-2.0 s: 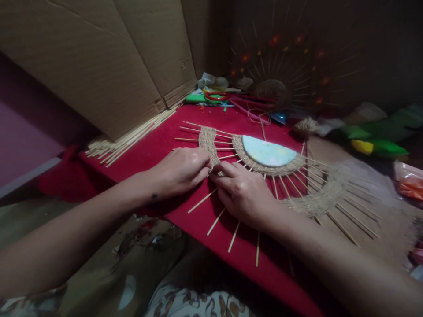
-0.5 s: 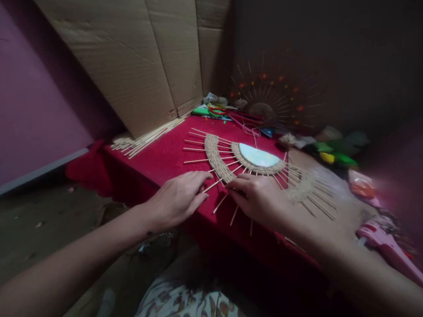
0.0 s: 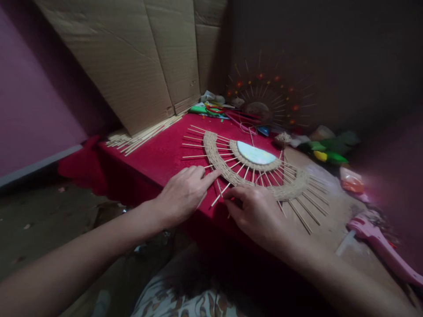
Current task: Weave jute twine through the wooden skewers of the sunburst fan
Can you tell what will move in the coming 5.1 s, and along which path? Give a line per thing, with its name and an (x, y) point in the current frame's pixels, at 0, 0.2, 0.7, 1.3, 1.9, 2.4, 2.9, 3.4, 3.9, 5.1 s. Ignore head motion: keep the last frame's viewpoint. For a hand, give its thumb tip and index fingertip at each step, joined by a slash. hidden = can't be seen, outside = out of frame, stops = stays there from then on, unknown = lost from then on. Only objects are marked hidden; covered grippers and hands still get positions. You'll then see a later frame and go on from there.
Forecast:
strand of jute twine: (220, 191) (218, 193) (217, 198) (249, 193) (251, 196) (249, 199) (251, 212) (252, 214) (254, 215) (274, 204)
left hand: (206, 186)/(218, 175) (207, 185)/(217, 176) (207, 183)/(217, 175) (207, 182)/(219, 171) (232, 191)/(241, 188) (236, 207)/(237, 207) (234, 201)/(244, 204) (240, 204)/(239, 208) (237, 202)/(243, 206) (259, 194)/(251, 199)
right hand: (229, 201)/(224, 203) (226, 206)/(218, 208) (229, 211)/(226, 221) (258, 195)/(253, 198) (258, 200)/(256, 204) (262, 205)/(257, 208) (265, 223)/(263, 232) (267, 226)/(265, 233) (273, 227)/(278, 237) (282, 207)/(277, 210)

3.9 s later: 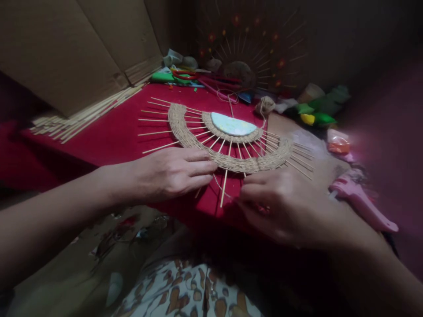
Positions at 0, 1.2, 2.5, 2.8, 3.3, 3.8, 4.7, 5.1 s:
strand of jute twine: (226, 193) (251, 178) (249, 194) (252, 194) (251, 198) (248, 183) (269, 171) (266, 187)
left hand: (203, 181)/(214, 185) (234, 170)/(227, 175) (236, 172)/(244, 172) (242, 174)/(238, 178) (242, 176)/(235, 179) (226, 173)/(223, 180) (239, 171)/(251, 159) (236, 167)/(247, 160)
right hand: (246, 203)/(252, 213) (259, 180)/(254, 184) (266, 208)/(260, 211) (269, 207)/(257, 204) (268, 216)/(258, 208) (277, 182)/(273, 187) (281, 166)/(276, 169) (289, 201)/(282, 206)

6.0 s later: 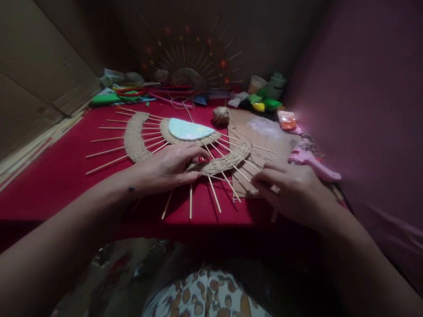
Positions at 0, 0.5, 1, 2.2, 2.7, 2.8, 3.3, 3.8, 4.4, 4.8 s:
sunburst skewer fan with pale blue center: (187, 148) (171, 144) (170, 143) (172, 136) (172, 138) (172, 138) (173, 138) (171, 137) (175, 140) (177, 143)
strand of jute twine: (236, 183) (224, 159) (224, 149) (244, 142) (242, 139) (242, 140) (246, 138) (252, 131) (244, 129) (246, 138)
left hand: (199, 173)/(207, 163) (182, 165)/(187, 162) (213, 160)/(217, 149) (212, 151)/(215, 141) (212, 154)/(215, 146) (212, 155)/(216, 147) (212, 154)/(215, 146) (214, 153)/(215, 144) (215, 161)/(220, 149) (214, 165)/(217, 158)
right hand: (258, 179)/(257, 187) (231, 154)/(228, 157) (229, 152)/(226, 155) (255, 142)/(253, 147) (251, 141)/(254, 146) (251, 142)/(263, 147) (250, 134)/(254, 137) (259, 141)/(267, 142) (249, 135)/(250, 139) (247, 133)/(254, 137)

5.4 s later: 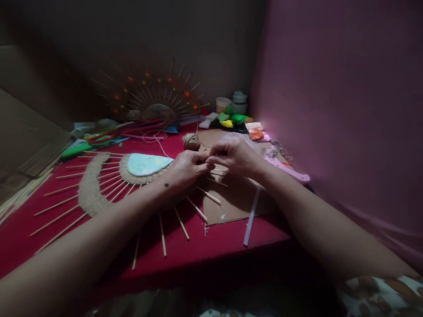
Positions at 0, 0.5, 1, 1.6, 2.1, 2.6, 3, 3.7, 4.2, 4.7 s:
strand of jute twine: (209, 160) (211, 163) (213, 167) (225, 177) (224, 180) (197, 182) (195, 194) (207, 206) (211, 202) (212, 201)
left hand: (215, 166)/(215, 171) (210, 161)/(204, 168) (213, 175)/(211, 176) (231, 190)/(233, 190) (227, 201)/(226, 206) (190, 187)/(186, 189) (194, 203)/(187, 209) (202, 219)/(202, 224) (209, 225)/(211, 232) (208, 233)/(217, 237)
right hand: (209, 159)/(210, 161) (219, 166)/(214, 171) (214, 173)/(218, 176) (220, 174)/(220, 176) (217, 174)/(223, 174) (216, 173)/(221, 175) stops

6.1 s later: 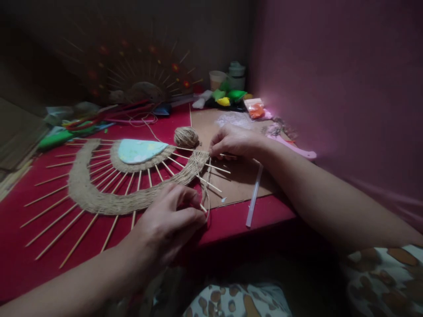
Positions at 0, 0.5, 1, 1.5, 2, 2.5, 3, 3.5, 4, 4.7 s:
sunburst skewer fan with pale blue center: (137, 172) (137, 172) (137, 171) (141, 171) (132, 172) (131, 172) (128, 172) (130, 172) (124, 174) (127, 177)
ball of jute twine: (186, 138) (186, 138) (186, 138) (186, 138) (182, 133) (184, 112) (182, 125) hidden hidden (176, 102)
strand of jute twine: (206, 195) (187, 190) (169, 186) (153, 181) (156, 184) (155, 186) (151, 184) (152, 184) (146, 181) (136, 200)
right hand: (213, 156)/(215, 159) (214, 156)/(216, 159) (212, 154)/(215, 158) (209, 148)/(209, 151) (181, 142)/(173, 149) (175, 123)/(178, 128) (180, 135)/(179, 141) (179, 127)/(171, 126) (162, 186)/(158, 187) (167, 195)/(162, 196)

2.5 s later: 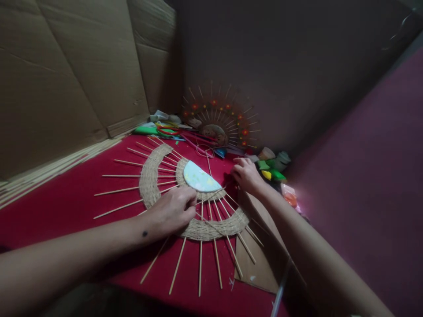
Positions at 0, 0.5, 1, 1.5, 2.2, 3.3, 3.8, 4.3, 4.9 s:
sunburst skewer fan with pale blue center: (195, 197) (195, 197) (196, 197) (198, 201) (200, 205) (201, 208) (200, 208) (200, 209) (196, 209)
ball of jute twine: (241, 166) (234, 175) hidden hidden (240, 158) stops
strand of jute twine: (206, 221) (206, 219) (206, 219) (209, 216) (199, 230) (199, 280) (193, 293) (184, 274) (175, 233)
left hand: (190, 206)/(190, 210) (195, 204)/(192, 208) (193, 207)/(191, 210) (206, 208)/(200, 207) (195, 236)/(192, 224) outside/(196, 289) (192, 313)/(187, 288) (174, 269)/(174, 248) (166, 221)/(168, 209)
right hand: (233, 172)/(231, 175) (232, 184)/(228, 187) (239, 180)/(234, 176) (217, 228)/(213, 227) (218, 239)/(213, 238) (210, 252)/(199, 253) (200, 263)/(198, 261) (203, 255)/(200, 256) (206, 243)/(195, 247)

